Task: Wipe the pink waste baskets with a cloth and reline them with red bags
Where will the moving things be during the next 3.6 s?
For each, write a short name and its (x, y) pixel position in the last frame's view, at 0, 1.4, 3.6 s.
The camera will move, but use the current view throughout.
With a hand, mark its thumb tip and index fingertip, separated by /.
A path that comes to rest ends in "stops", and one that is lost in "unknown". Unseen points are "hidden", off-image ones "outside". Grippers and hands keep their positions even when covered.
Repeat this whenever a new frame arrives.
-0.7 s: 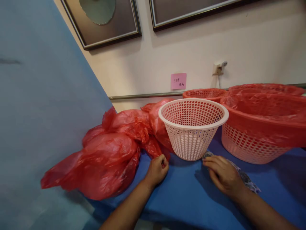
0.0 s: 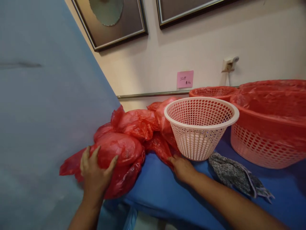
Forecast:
red plastic bag: (162, 148) (201, 191) (180, 155)
left hand: (116, 156)/(102, 147) (135, 169)/(126, 151) (147, 164)/(147, 159)
right hand: (175, 168)/(168, 160) (264, 211)/(254, 213) (231, 151)/(224, 153)

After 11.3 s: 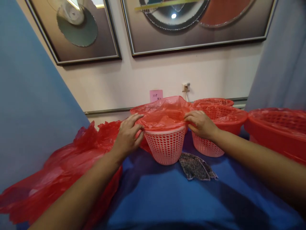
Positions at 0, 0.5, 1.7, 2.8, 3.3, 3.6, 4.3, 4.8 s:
pink perforated waste basket: (165, 141) (166, 141) (162, 149) (162, 148) (162, 148) (160, 146) (159, 148) (160, 149)
red plastic bag: (164, 115) (163, 118) (161, 121) (163, 132) (163, 131) (162, 129) (161, 132) (161, 133)
left hand: (142, 131)/(144, 131) (143, 139)/(144, 141) (139, 142)/(145, 134) (133, 149)/(136, 144) (133, 141)/(133, 137) (136, 140)/(134, 143) (137, 131)/(133, 131) (135, 127)/(135, 134)
right hand: (188, 123)/(184, 123) (192, 131)/(191, 133) (188, 133)/(182, 132) (170, 153)/(168, 144) (190, 134)/(185, 132) (163, 156)/(157, 143) (165, 151)/(161, 146) (171, 152)/(169, 150)

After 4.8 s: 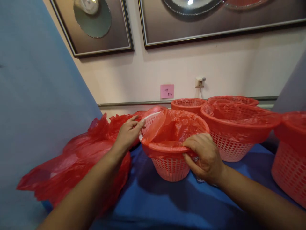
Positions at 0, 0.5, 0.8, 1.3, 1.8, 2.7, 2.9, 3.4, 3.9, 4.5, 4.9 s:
pink perforated waste basket: (173, 147) (174, 148) (172, 148) (173, 145) (173, 142) (171, 144) (173, 143) (173, 142) (171, 142) stops
red plastic bag: (175, 130) (174, 130) (171, 129) (174, 126) (173, 126) (172, 126) (172, 126) (173, 126) (171, 124) stops
left hand: (147, 121)/(146, 128) (146, 123)/(143, 126) (137, 131)/(133, 134) (149, 138)/(149, 142) (156, 142)/(161, 142) (148, 143)/(143, 137) (156, 151)/(152, 144) (153, 153)/(149, 145) (144, 131)/(140, 135) (145, 140)/(143, 139) (151, 141)/(148, 140)
right hand: (186, 152)/(184, 149) (186, 152)/(184, 150) (188, 148)/(188, 146) (180, 155)/(173, 150) (173, 152)/(169, 154) (188, 143)/(175, 138) (197, 140)/(190, 131) (193, 151)/(190, 152) (177, 142)/(171, 129) (178, 145)/(174, 135) (183, 148)/(179, 142)

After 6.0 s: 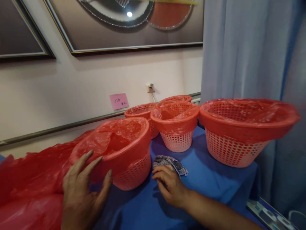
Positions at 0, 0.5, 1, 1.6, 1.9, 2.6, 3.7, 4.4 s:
pink perforated waste basket: (122, 155) (126, 159) (126, 158) (134, 144) (133, 145) (122, 146) (126, 143) (133, 146)
red plastic bag: (115, 141) (121, 144) (121, 144) (128, 131) (127, 131) (117, 132) (123, 131) (128, 131)
gray speckled cloth: (170, 164) (170, 164) (170, 164) (170, 164) (170, 164) (170, 164) (170, 164) (163, 172)
left hand: (112, 172)/(105, 161) (119, 176)/(112, 163) (113, 168)/(110, 159) (124, 147)/(122, 142) (123, 150)/(122, 146) (153, 139)/(155, 126) (174, 124)/(175, 116) (132, 145)/(125, 154)

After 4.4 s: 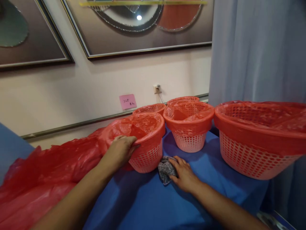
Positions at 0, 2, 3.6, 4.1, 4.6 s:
pink perforated waste basket: (140, 143) (144, 147) stops
red plastic bag: (136, 129) (143, 134) (142, 132) stops
gray speckled cloth: (167, 170) (168, 198) stops
puffy red plastic bag: (97, 136) hidden hidden hidden (21, 170)
right hand: (173, 178)/(169, 160) (144, 152)/(141, 148) (141, 146)/(139, 144) (142, 148)/(137, 141) (176, 171)/(171, 166)

